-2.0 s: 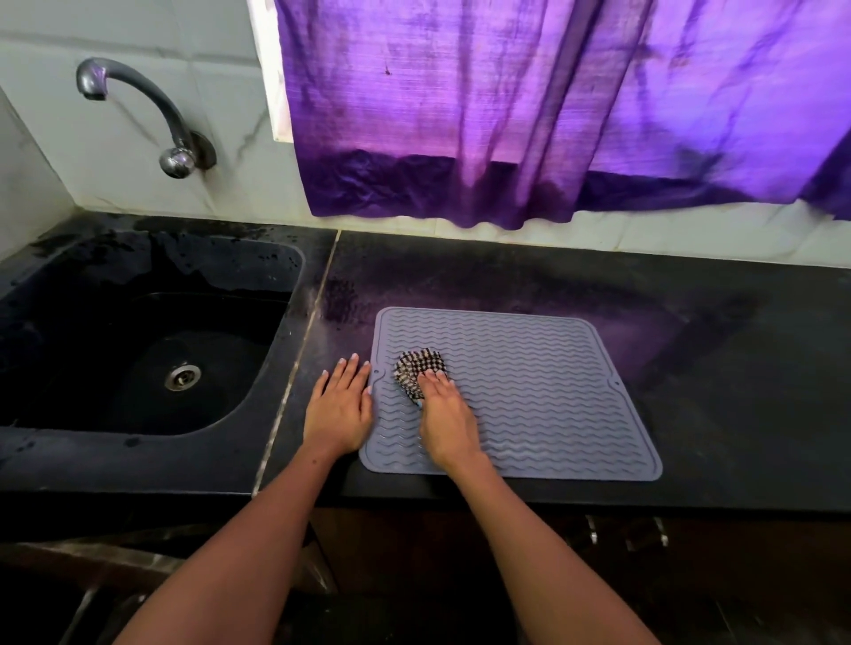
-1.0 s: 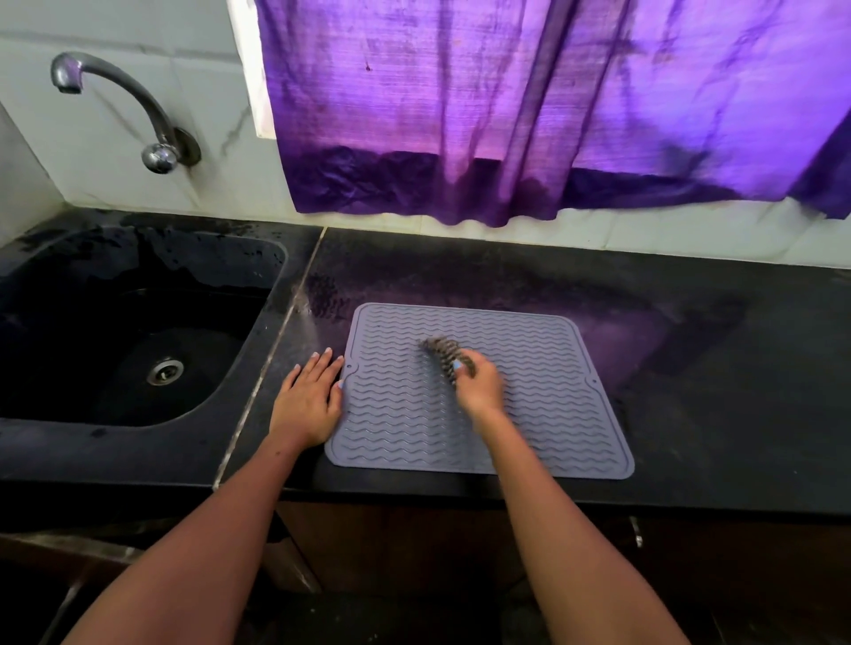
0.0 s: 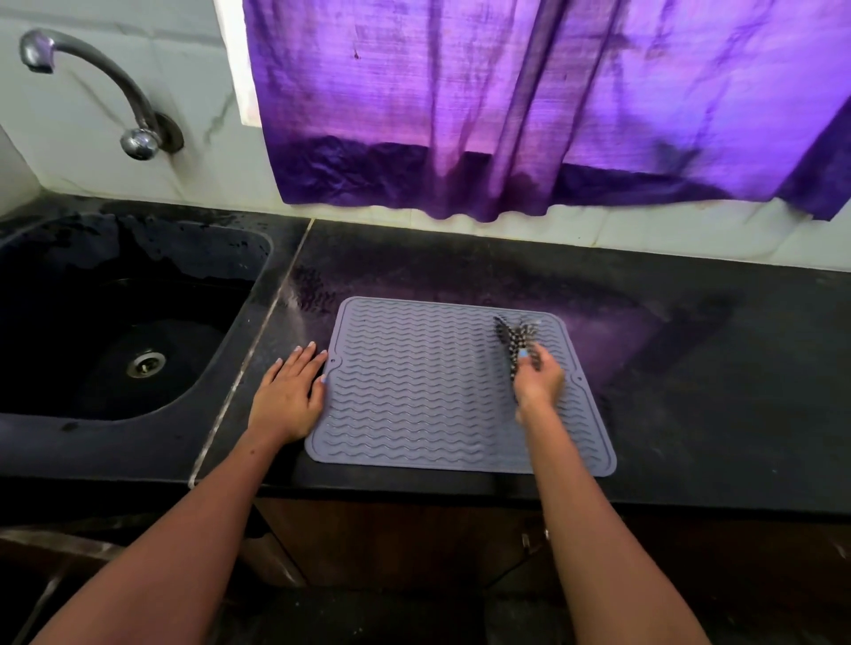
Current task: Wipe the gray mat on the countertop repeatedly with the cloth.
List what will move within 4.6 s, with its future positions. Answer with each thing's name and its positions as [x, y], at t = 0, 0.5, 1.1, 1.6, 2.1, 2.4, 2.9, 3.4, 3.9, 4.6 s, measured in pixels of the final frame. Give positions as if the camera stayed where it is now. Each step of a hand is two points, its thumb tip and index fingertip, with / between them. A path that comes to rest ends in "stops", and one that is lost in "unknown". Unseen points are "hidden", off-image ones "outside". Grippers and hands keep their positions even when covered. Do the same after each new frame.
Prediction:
black-and-white checkered cloth: [517, 340] [526, 359] [571, 369] [565, 377] [589, 408] [583, 406] [551, 391] [471, 405] [431, 388] [428, 392]
right hand: [524, 356]/[532, 341] [530, 394]/[532, 359] [588, 387]/[584, 367] [569, 407]/[568, 378] [595, 437]/[596, 409] [580, 444]/[591, 405] [554, 424]/[561, 393] [477, 438]/[475, 405] [442, 415]/[439, 381] [438, 402]/[438, 377]

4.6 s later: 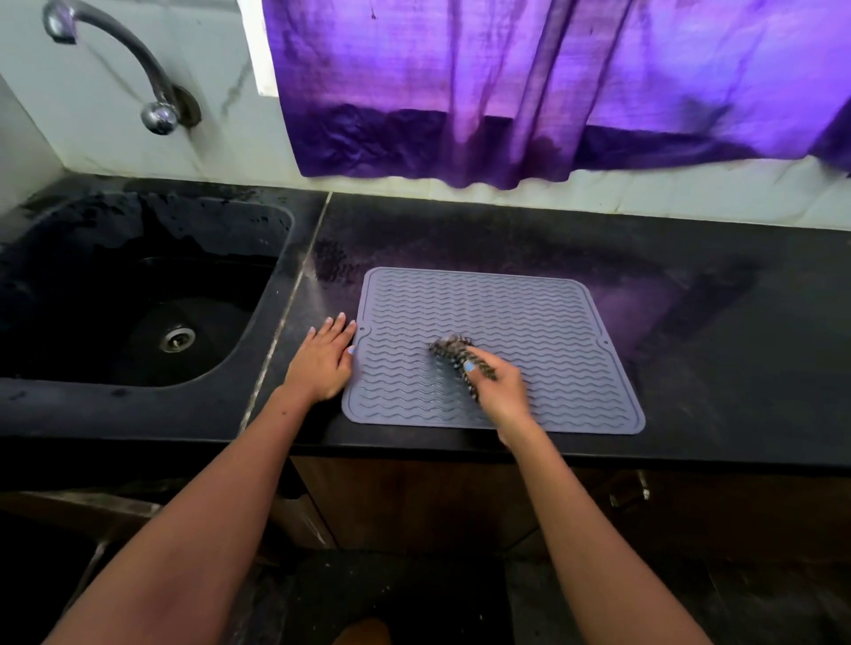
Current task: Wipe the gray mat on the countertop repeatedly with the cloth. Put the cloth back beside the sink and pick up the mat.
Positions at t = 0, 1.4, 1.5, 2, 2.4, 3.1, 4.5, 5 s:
black-and-white checkered cloth: [457, 356] [377, 351] [377, 351] [365, 339] [350, 360] [197, 304] [71, 178] [60, 170]
left hand: [350, 347]/[349, 320] [338, 357]/[347, 327] [339, 357]/[348, 327] [329, 348]/[344, 329] [310, 346]/[327, 324] [183, 300]/[190, 298] [60, 182]/[55, 172] [56, 185]/[44, 164]
right hand: [468, 365]/[467, 342] [376, 380]/[379, 339] [374, 380]/[376, 340] [369, 359]/[370, 326] [353, 398]/[351, 346] [187, 275]/[161, 293] [81, 176]/[70, 165] [69, 168]/[63, 150]

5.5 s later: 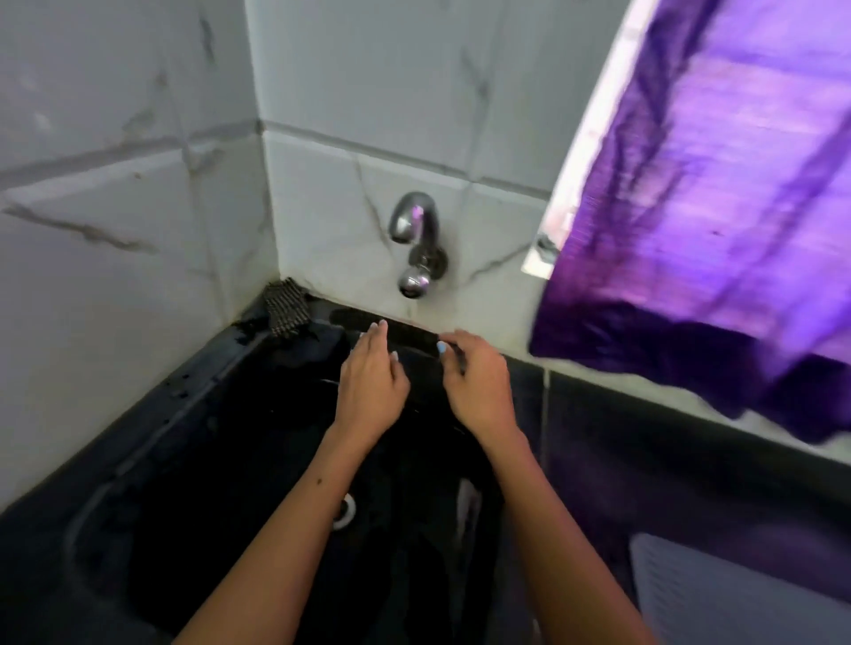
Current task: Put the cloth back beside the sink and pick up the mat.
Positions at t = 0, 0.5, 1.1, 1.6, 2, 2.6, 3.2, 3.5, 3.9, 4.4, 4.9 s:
gray ribbed silicone mat: [745, 605] [745, 605] outside outside outside [674, 553] [576, 517] [564, 536] [560, 536] [581, 532] [556, 534]
left hand: [392, 356]/[379, 321] [740, 520]/[692, 468] outside/[647, 642] outside outside outside outside outside outside outside outside
right hand: [444, 344]/[439, 335] outside outside outside outside outside/[837, 438] [630, 373]/[623, 363] [597, 392]/[595, 383] [642, 408]/[646, 409] [682, 414]/[685, 407] [707, 458]/[705, 440]

